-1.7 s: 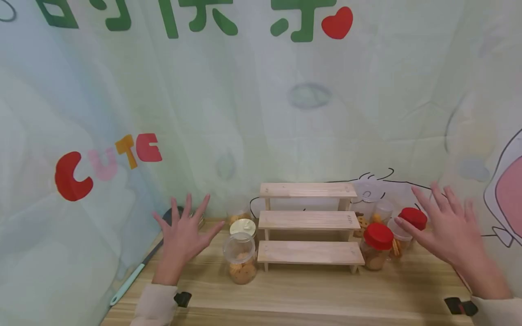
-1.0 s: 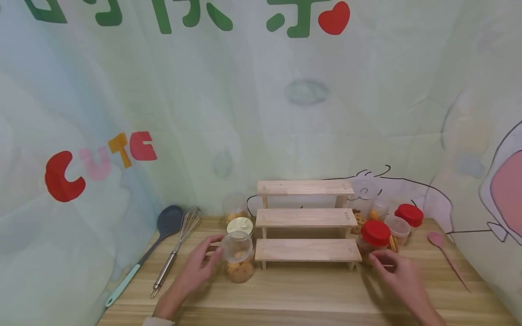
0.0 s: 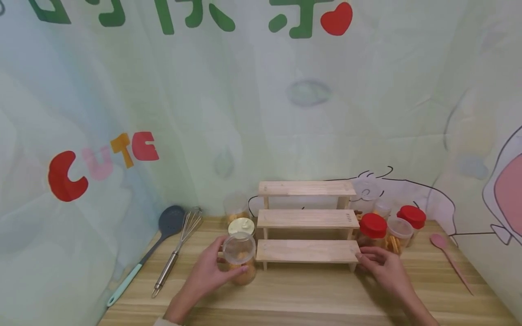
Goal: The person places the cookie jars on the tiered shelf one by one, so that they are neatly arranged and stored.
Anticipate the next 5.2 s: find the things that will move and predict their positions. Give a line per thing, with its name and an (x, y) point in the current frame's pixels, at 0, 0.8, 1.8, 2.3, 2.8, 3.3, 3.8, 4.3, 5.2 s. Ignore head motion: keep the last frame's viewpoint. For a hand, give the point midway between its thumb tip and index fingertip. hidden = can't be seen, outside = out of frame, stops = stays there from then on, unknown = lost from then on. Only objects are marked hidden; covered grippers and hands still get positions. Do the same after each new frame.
large clear cookie jar: (240, 257) (254, 231) (303, 191) (322, 180) (334, 175) stops
left hand: (233, 250) (246, 222) (295, 183) (313, 172) (315, 183) (319, 184) (318, 182) (306, 190) (232, 219)

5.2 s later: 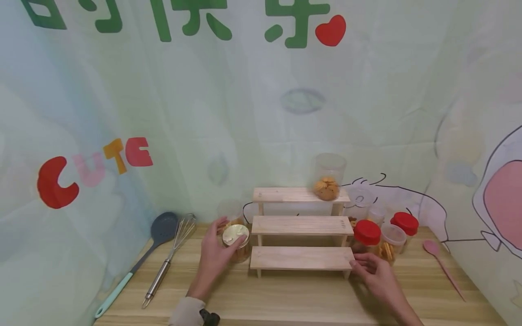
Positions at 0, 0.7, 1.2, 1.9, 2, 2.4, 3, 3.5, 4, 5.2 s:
gold-lidded cookie jar: (237, 243) (236, 242) (235, 240) (230, 217) (233, 212) (255, 195) (288, 183) (297, 181) stops
left hand: (227, 225) (229, 238) (229, 238) (223, 216) (226, 212) (245, 194) (278, 181) (284, 183) (287, 184) (223, 197)

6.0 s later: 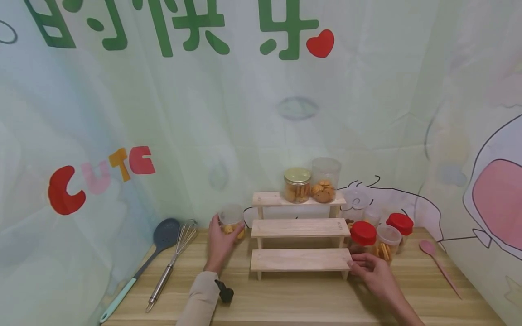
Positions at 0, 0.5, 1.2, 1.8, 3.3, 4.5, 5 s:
large clear cookie jar: (232, 223) (234, 214) (234, 200) (251, 190) (268, 181) stops
left hand: (225, 217) (226, 207) (226, 193) (242, 183) (259, 189) (245, 244) (249, 248)
right hand: (337, 258) (337, 258) (337, 258) (338, 258) (338, 257) (358, 248) (361, 231)

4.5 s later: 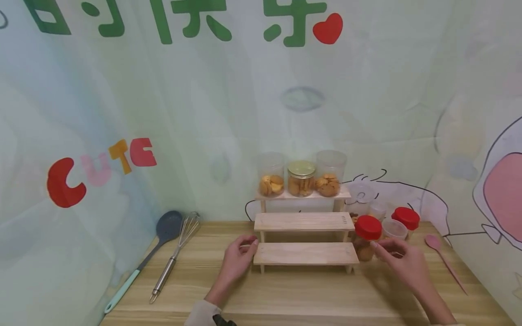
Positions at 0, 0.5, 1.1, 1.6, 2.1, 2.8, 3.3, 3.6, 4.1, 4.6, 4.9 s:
red-lidded cookie jar: (366, 237) (366, 237) (366, 236) (366, 233) (372, 216) (327, 211) (294, 207) (288, 206) stops
right hand: (362, 243) (366, 226) (351, 222) (355, 218) (362, 201) (319, 196) (284, 196) (275, 193) (274, 193) (297, 203) (330, 212)

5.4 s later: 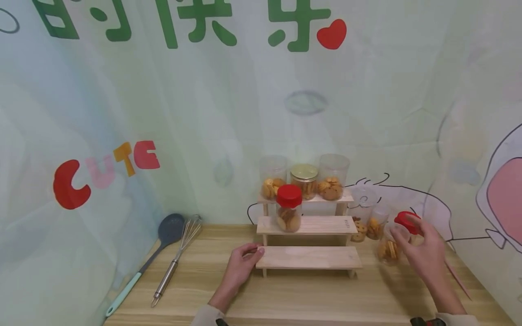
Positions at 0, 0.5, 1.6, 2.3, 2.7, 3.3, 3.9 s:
small clear cookie jar: (392, 244) (391, 243) (385, 230) (356, 212) (326, 208) (312, 207) (313, 207)
right hand: (385, 222) (380, 228) (377, 218) (345, 199) (317, 197) (302, 195) (316, 202)

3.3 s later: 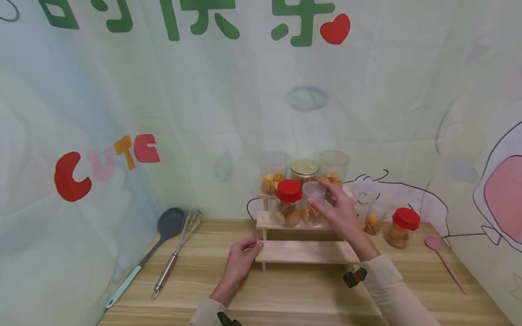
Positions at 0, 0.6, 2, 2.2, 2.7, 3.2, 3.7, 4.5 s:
red-lidded cookie jar: (402, 228) (402, 228) (402, 227) (401, 227) (402, 226) (401, 228) (399, 220) (373, 208)
right hand: (302, 191) (316, 198) (396, 215) (396, 216) (395, 216) (395, 217) (390, 209) (365, 196)

